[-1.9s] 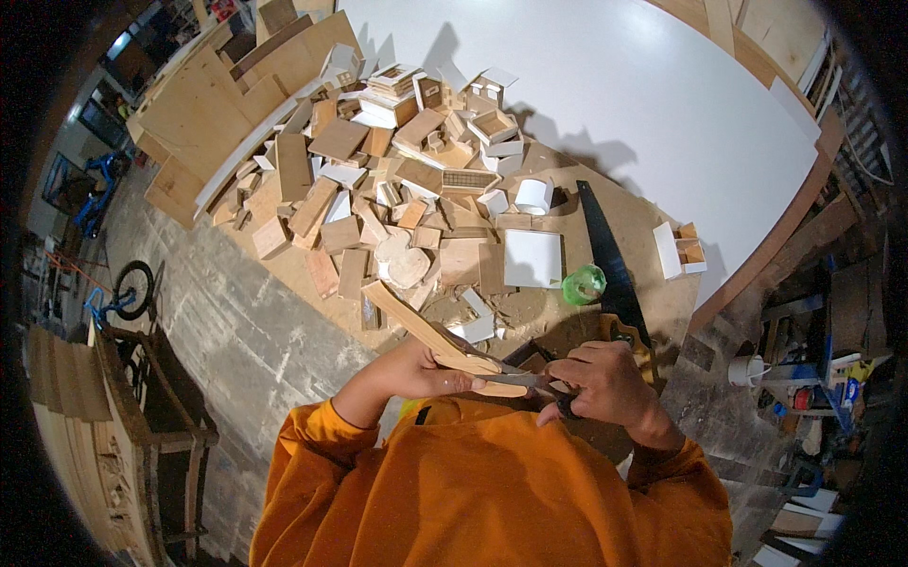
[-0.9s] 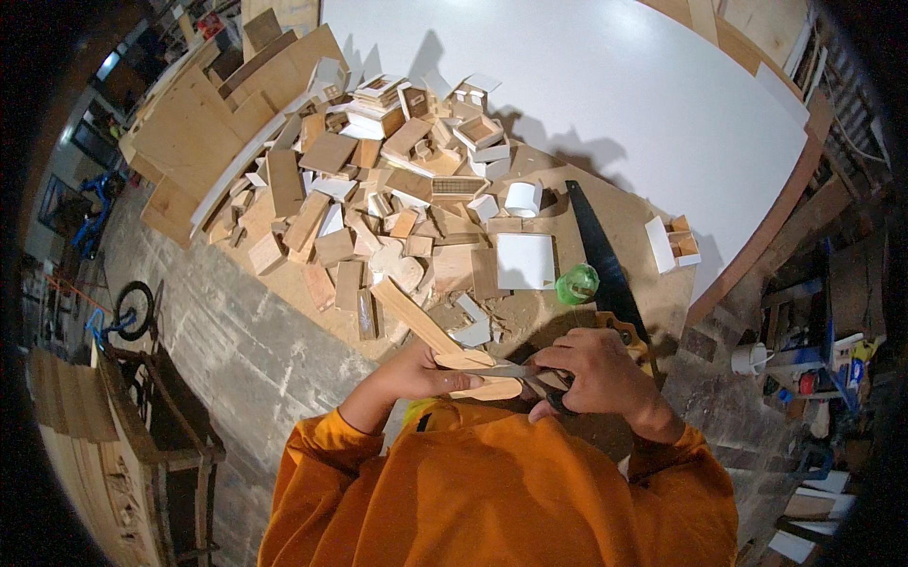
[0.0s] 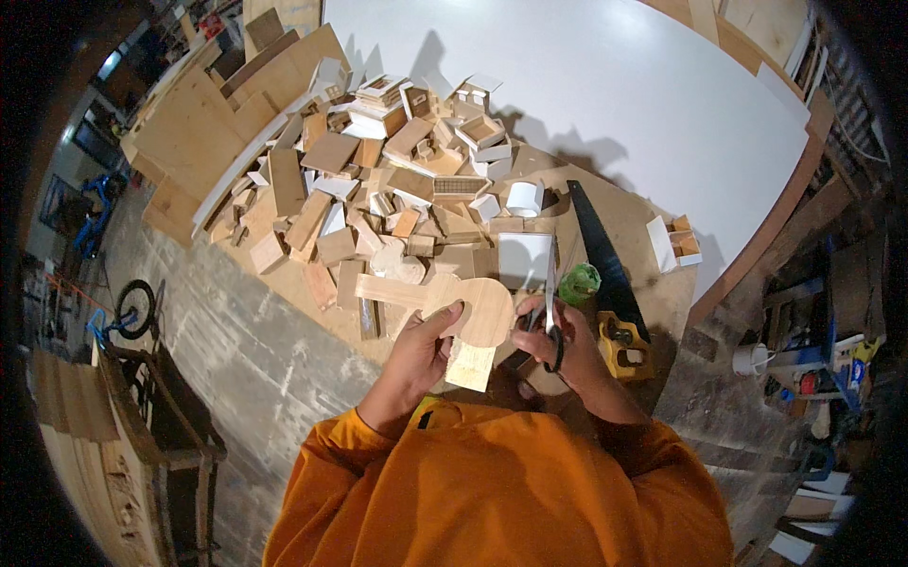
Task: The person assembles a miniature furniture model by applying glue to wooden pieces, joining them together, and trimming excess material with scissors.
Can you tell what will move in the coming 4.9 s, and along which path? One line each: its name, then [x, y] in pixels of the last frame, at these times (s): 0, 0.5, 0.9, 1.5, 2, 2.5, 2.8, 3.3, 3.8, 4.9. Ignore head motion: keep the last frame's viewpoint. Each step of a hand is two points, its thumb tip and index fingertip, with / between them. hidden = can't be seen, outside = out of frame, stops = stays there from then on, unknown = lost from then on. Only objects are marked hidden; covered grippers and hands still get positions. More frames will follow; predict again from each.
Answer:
guitar-shaped wooden model: [451, 302] [433, 290] [460, 293] [470, 299] [469, 294] [468, 291] [473, 292] [470, 293] [462, 283] [458, 280]
black-handled scissors: [549, 315] [557, 369] [552, 367] [539, 371] [540, 367] stops
square piece of wood-grain veneer: [470, 364] [452, 360] [468, 366] [470, 375] [472, 368] [470, 364] [475, 369] [475, 370] [478, 346] [481, 345]
left hand: [457, 309]/[462, 296] [443, 315]/[446, 307] [472, 314]/[471, 307] [484, 323]/[488, 311] [482, 314]/[480, 308] [482, 313]/[484, 304] [482, 317]/[482, 314] [488, 318]/[484, 323] [479, 305]/[479, 303] [477, 299]/[481, 298]
right hand: [519, 337]/[523, 310] [565, 403]/[558, 375] [561, 407]/[562, 376] [551, 408]/[548, 384] [546, 396]/[548, 377] [545, 401]/[548, 380] [551, 402]/[560, 380] [553, 399]/[563, 380] [546, 397]/[553, 373] [533, 399]/[552, 378]

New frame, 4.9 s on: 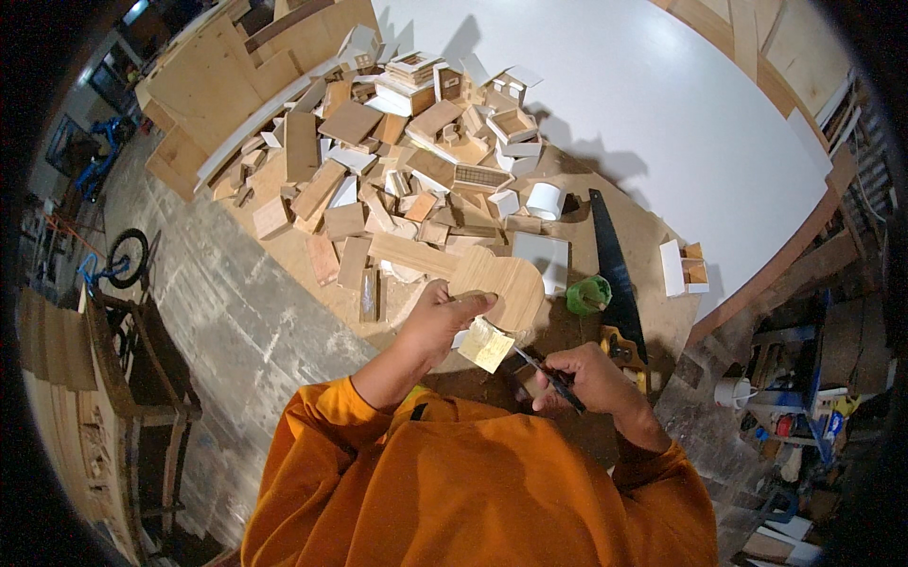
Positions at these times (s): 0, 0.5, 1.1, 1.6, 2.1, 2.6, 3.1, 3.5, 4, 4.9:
guitar-shaped wooden model: [472, 275] [472, 275] [474, 273] [474, 276] [473, 274] [467, 281] [457, 321] [461, 353] [449, 314] [456, 316]
black-handled scissors: [546, 373] [543, 373] [544, 378] [543, 377] [535, 372] [587, 305] [538, 313] [517, 329] stops
left hand: [490, 298]/[493, 297] [490, 293]/[490, 293] [493, 291]/[489, 293] [498, 296]/[493, 297] [490, 293]/[493, 293] [478, 299]/[481, 294] [466, 345]/[473, 322] [481, 338]/[475, 278] [459, 339]/[473, 321] [455, 345]/[461, 362]
right hand: [532, 407]/[552, 388] [529, 411]/[551, 386] [524, 406]/[546, 386] [522, 405]/[544, 384] [526, 407]/[549, 385] [549, 329]/[567, 299] [533, 352]/[541, 306] [528, 364]/[523, 346] [510, 378]/[504, 364] [510, 334]/[526, 299]

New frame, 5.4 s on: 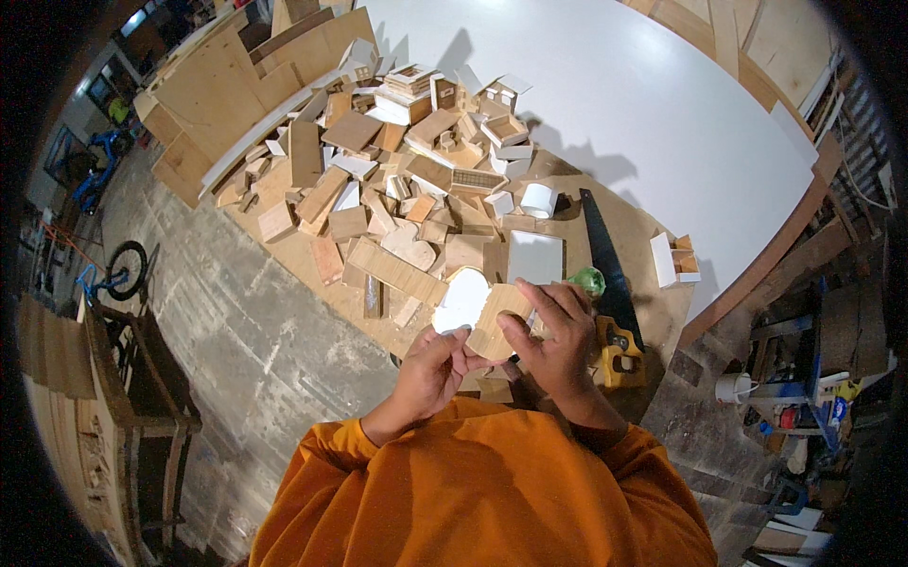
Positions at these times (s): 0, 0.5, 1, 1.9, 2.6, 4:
guitar-shaped wooden model: [458, 302] [444, 327] [431, 377] [466, 357] [425, 344] [382, 329]
left hand: [462, 338]/[475, 329] [472, 349]/[477, 325] [457, 367]/[463, 364] [486, 350]/[500, 314] [425, 329]/[442, 317] [379, 290]/[402, 277]
right hand: [509, 317]/[524, 284] [513, 336]/[522, 309] [510, 364]/[510, 358] [520, 328]/[508, 323] [461, 338]/[474, 335] [438, 312]/[431, 300]

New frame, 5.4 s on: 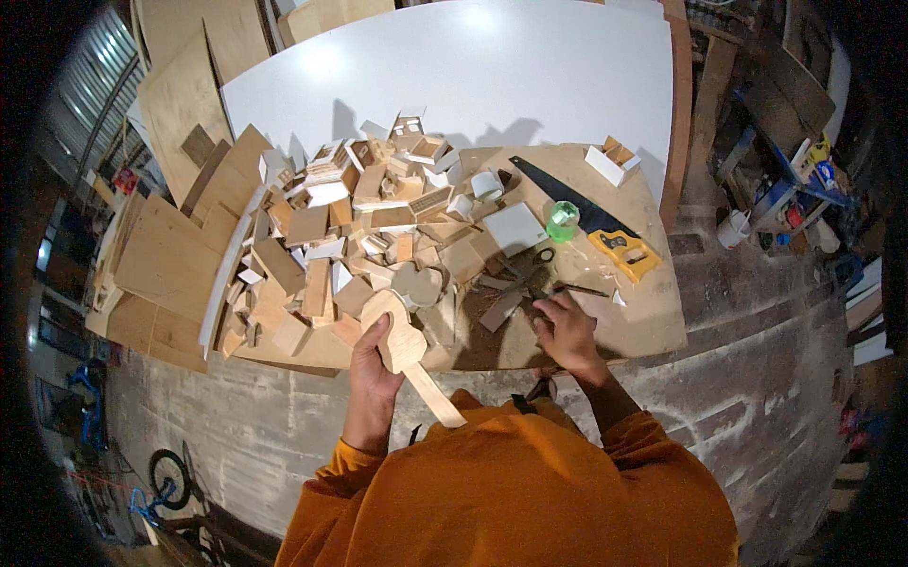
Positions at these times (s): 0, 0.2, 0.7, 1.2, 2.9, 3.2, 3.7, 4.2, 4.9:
guitar-shaped wooden model: [402, 344] [415, 332] [423, 293] [418, 278] [439, 270] [450, 268] [451, 274] [456, 275] [465, 276]
black-handled scissors: [522, 281] [522, 281] [524, 280] [524, 273] [421, 249] [458, 250] [467, 263] [480, 260] [485, 272]
left hand: [383, 318]/[391, 303] [390, 306]/[398, 292] [393, 280]/[398, 266] [388, 266]/[393, 254] [436, 248]/[448, 230] [446, 248]/[455, 231] [445, 255]/[458, 237] [447, 251]/[460, 237] [453, 254]/[468, 238]
right hand: [539, 325]/[540, 302] [544, 316]/[545, 268] [542, 315]/[535, 266] [543, 306]/[549, 282] [488, 313]/[492, 254] [515, 306]/[510, 261] [525, 308]/[511, 275] [501, 324]/[511, 266] [502, 330]/[510, 274]

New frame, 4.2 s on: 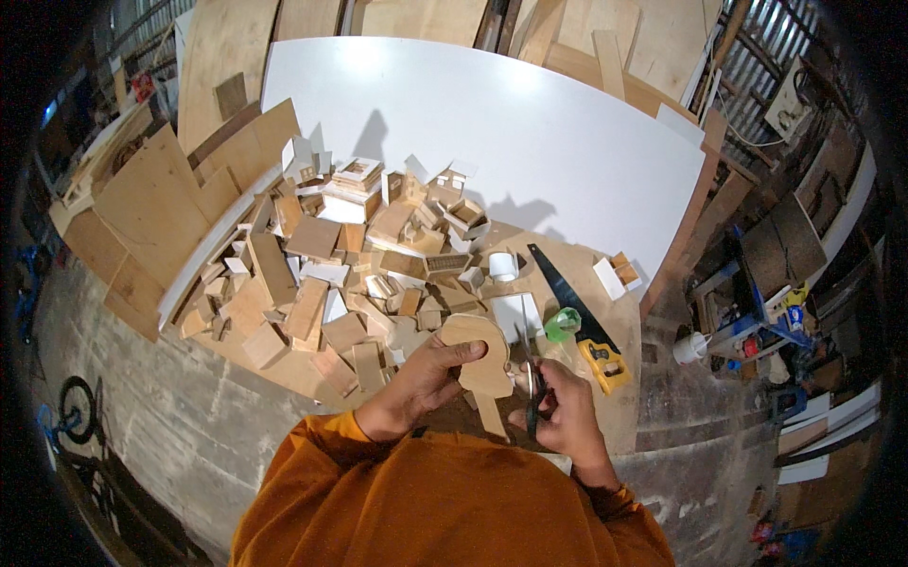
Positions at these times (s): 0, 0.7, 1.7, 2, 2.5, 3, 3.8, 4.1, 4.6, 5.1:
guitar-shaped wooden model: [481, 366] [491, 371] [489, 355] [477, 342] [491, 349] [490, 356] [496, 321] [496, 324] [509, 327] [513, 328]
black-handled scissors: [532, 377] [523, 384] [556, 372] [523, 389] [532, 385] stops
left hand: [482, 344]/[492, 330] [489, 350]/[501, 334] [483, 331]/[492, 320] [458, 327]/[462, 328] [488, 348]/[496, 318] [475, 361]/[483, 341] [491, 361]/[498, 345] [487, 364]/[494, 345] [487, 377]/[495, 340] [486, 364]/[497, 347]
right hand: [507, 418]/[528, 369] [506, 423]/[529, 378] [532, 395]/[548, 374] [524, 412]/[536, 393] [536, 354]/[540, 330] [520, 332]/[520, 327] [518, 378]/[511, 372] [533, 362]/[529, 353] [523, 360]/[518, 363] [528, 362]/[520, 366]

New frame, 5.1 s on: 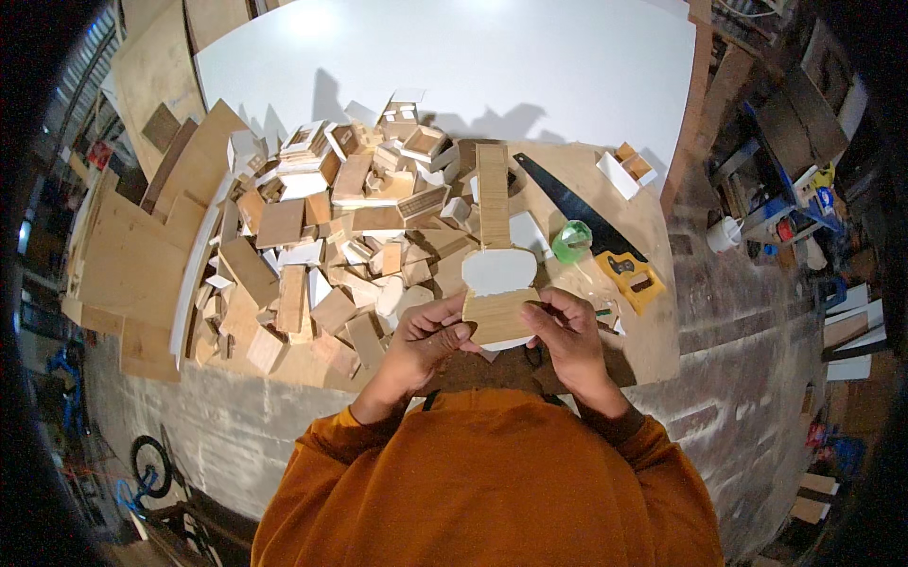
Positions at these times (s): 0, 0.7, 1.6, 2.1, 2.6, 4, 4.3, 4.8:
guitar-shaped wooden model: [498, 271] [477, 296] [459, 338] [388, 338] [411, 346] [522, 360] [524, 354] [490, 339]
square piece of wood-grain veneer: hidden hidden hidden hidden hidden [512, 341] [516, 335] [537, 324]
left hand: [469, 325]/[484, 297] [467, 334]/[472, 317] [446, 369]/[452, 357] [390, 365]/[387, 343] [421, 379]/[413, 354] [522, 379]/[517, 358] [525, 374]/[519, 353] [504, 369]/[494, 344]
right hand: [524, 309]/[519, 312] [496, 331]/[499, 335] [477, 371]/[481, 373] [548, 329]/[552, 314] [564, 353]/[552, 343] [526, 337]/[525, 322] [528, 328]/[529, 316] [542, 311]/[536, 307]

